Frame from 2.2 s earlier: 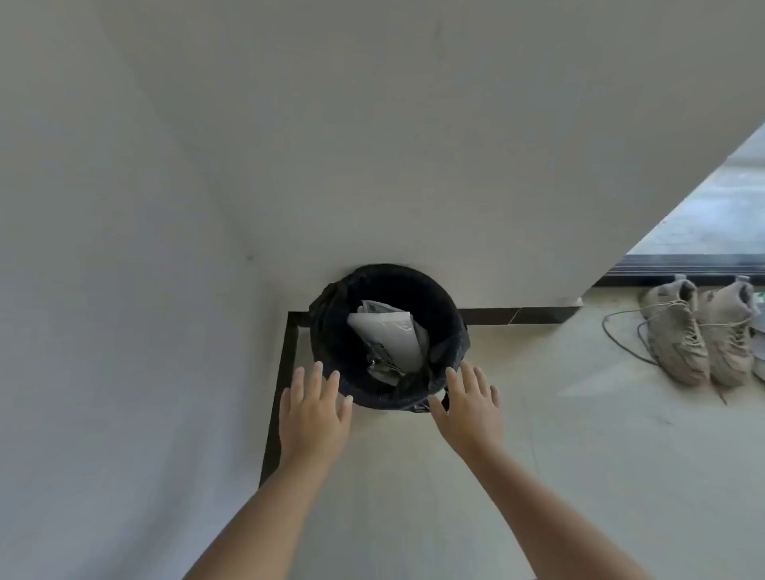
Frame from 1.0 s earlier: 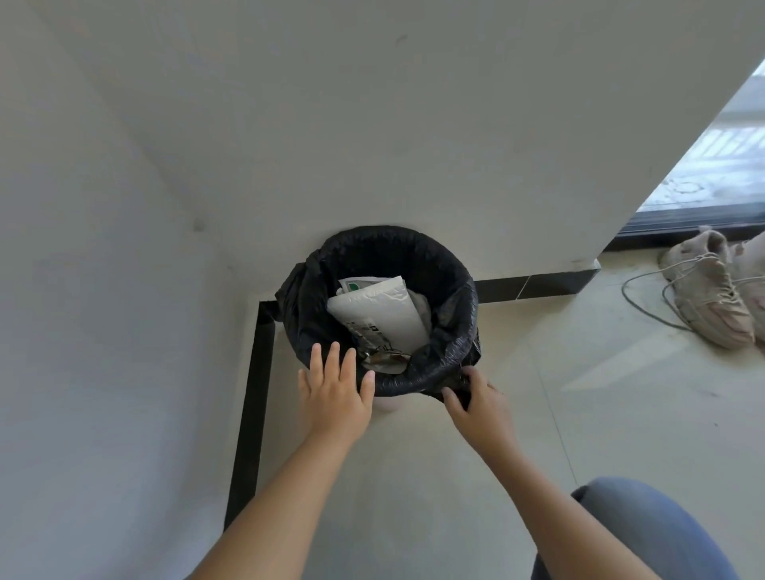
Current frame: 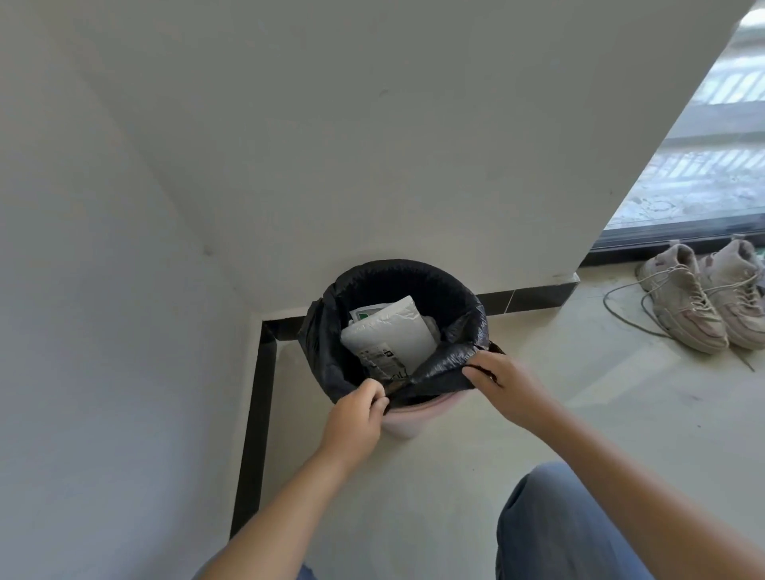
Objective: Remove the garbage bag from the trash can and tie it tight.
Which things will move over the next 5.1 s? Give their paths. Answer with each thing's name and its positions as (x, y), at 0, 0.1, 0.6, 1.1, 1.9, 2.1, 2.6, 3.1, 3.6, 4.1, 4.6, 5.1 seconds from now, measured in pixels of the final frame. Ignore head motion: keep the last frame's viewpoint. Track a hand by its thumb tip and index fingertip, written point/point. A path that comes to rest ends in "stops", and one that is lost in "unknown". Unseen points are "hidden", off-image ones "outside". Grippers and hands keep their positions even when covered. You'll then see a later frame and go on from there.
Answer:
black garbage bag with trash: (397, 335) (396, 339) (399, 347) (403, 355) (399, 356) (400, 358) (400, 344) (377, 364) (377, 361) (368, 362) (329, 377) (322, 392)
left hand: (385, 396)/(383, 410) (382, 394)/(380, 405) (332, 403)/(332, 395) (309, 355)/(293, 339) (291, 354)/(301, 367) (279, 323)/(288, 320) (278, 262)/(272, 280) (282, 329)/(262, 329) (261, 293)/(266, 312) (261, 303)/(263, 314) (267, 352)/(268, 370) (250, 358)/(250, 374)
right hand: (459, 367)/(465, 381) (461, 368)/(464, 381) (496, 316)/(492, 331) (521, 351)/(527, 361) (501, 386)/(520, 397) (524, 315)/(515, 341) (506, 206)/(486, 215) (449, 259)/(450, 281) (420, 296)/(426, 303) (384, 298)/(392, 318) (331, 292)/(336, 294) (331, 310)/(332, 313)

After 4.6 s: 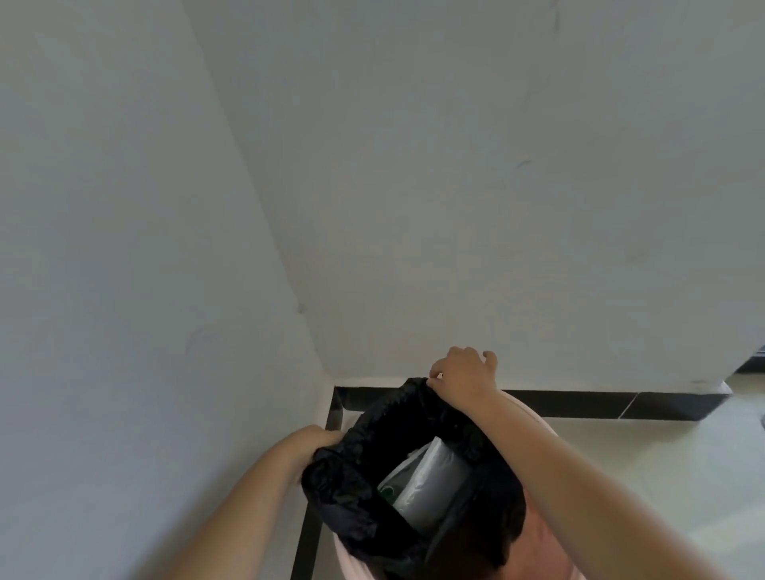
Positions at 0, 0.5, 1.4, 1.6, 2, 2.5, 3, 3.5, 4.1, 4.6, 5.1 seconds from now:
black garbage bag with trash: (416, 478) (406, 498) (419, 525) (431, 523) (459, 537) (468, 546) (441, 540) (453, 562) (460, 572) (450, 577) outside
left hand: (350, 435)/(348, 458) (329, 438)/(328, 460) (304, 448)/(314, 446) (323, 409)/(337, 407) (395, 416)/(380, 419) (376, 413)/(365, 381) (418, 515)/(387, 424) (375, 469)/(380, 497) (418, 502)/(442, 524) (408, 469)/(444, 483) (465, 516)/(461, 562)
right hand: (428, 372)/(431, 374) (428, 395)/(426, 397) (529, 470)/(508, 438) (540, 387)/(526, 375) (533, 415)/(537, 374) (520, 383)/(527, 386) (472, 513)/(460, 404) (523, 429)/(528, 453) (475, 483)/(462, 469) (457, 553)/(463, 567) (465, 525)/(464, 540)

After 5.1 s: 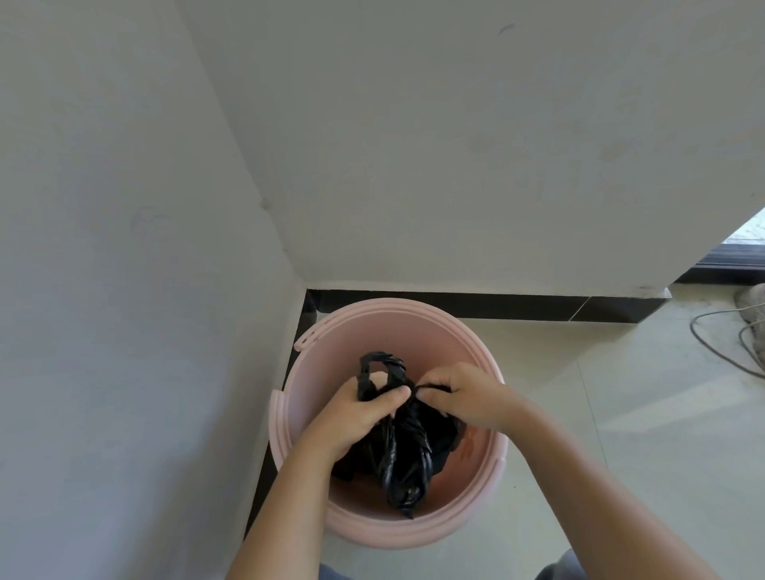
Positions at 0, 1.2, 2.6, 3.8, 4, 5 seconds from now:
black garbage bag with trash: (404, 440) (410, 434) (386, 415) (393, 420) (396, 417) (403, 442)
left hand: (412, 380)/(404, 412) (400, 377)/(406, 377) (307, 390)/(278, 416) (359, 411)/(322, 389) (356, 390)/(322, 367) (423, 387)/(426, 394)
right hand: (412, 389)/(411, 401) (418, 342)/(406, 374) (493, 338)/(523, 345) (422, 363)/(419, 356) (411, 364)/(411, 361) (428, 396)/(424, 357)

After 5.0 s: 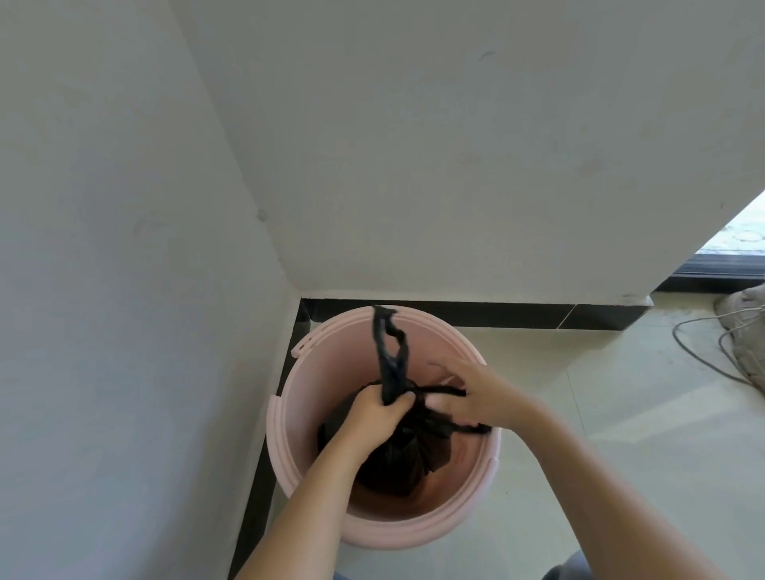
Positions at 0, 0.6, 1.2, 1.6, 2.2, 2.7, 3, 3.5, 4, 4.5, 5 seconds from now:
black garbage bag with trash: (397, 445) (402, 446) (417, 457) (408, 448) (393, 423) (395, 438) (404, 437) (402, 433) (394, 442) (402, 445) (408, 425)
left hand: (416, 391)/(419, 398) (387, 411)/(400, 422) (428, 447)/(421, 456) (390, 408)/(414, 391) (398, 418)/(397, 420) (342, 373)/(352, 363) (354, 369)/(371, 352) (368, 378)/(366, 335) (370, 382)/(378, 367) (389, 396)/(396, 379) (355, 387)/(360, 375)
right hand: (421, 399)/(417, 362) (444, 404)/(468, 423) (450, 401)/(507, 411) (439, 402)/(444, 420) (406, 411)/(387, 380) (388, 394)/(391, 399) (400, 390)/(402, 395) (401, 392)/(408, 402) (406, 388)/(400, 370) (405, 401)/(401, 404) (456, 363)/(464, 378)

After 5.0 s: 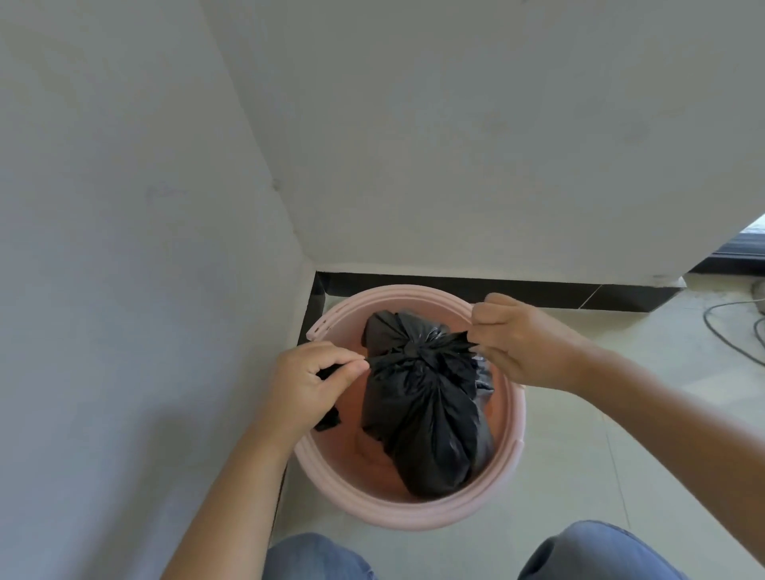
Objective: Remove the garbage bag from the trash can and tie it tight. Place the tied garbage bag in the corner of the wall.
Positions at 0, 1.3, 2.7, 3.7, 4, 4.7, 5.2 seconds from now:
left hand: (372, 364)/(376, 353) (353, 368)/(355, 331) unknown
right hand: (477, 343)/(484, 358) (462, 388)/(460, 356) unknown

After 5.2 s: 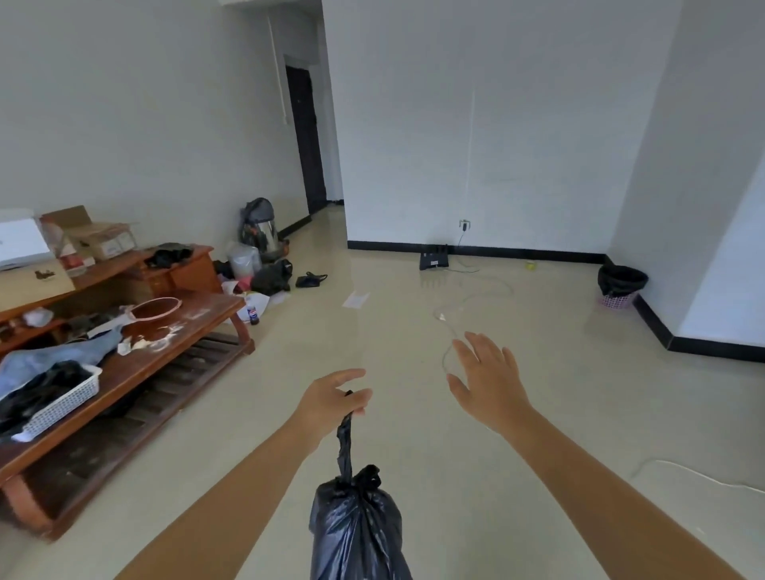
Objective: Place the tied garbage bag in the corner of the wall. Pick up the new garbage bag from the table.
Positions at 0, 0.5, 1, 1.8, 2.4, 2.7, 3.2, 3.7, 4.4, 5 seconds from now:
black garbage bag with trash: (356, 529) (371, 359) (348, 315) (349, 258) (363, 244) (372, 241) (369, 246) (364, 256) (360, 265) (360, 265)
left hand: (370, 393)/(368, 375) (354, 252)/(352, 248) (354, 214)/(354, 213) (354, 184)/(353, 184) (366, 181)/(366, 182) (370, 182)/(369, 183) (371, 191)/(370, 193) (365, 209)/(363, 211) (355, 208)/(353, 209) (343, 189)/(337, 190)
right hand: (448, 372)/(454, 341) (398, 248)/(400, 234) (380, 219)/(387, 212) (376, 186)/(381, 182) (385, 179)/(388, 176) (383, 181)/(386, 178) (381, 188)/(383, 188) (374, 206)/(375, 206) (363, 205)/(363, 206) (344, 188)/(338, 188)

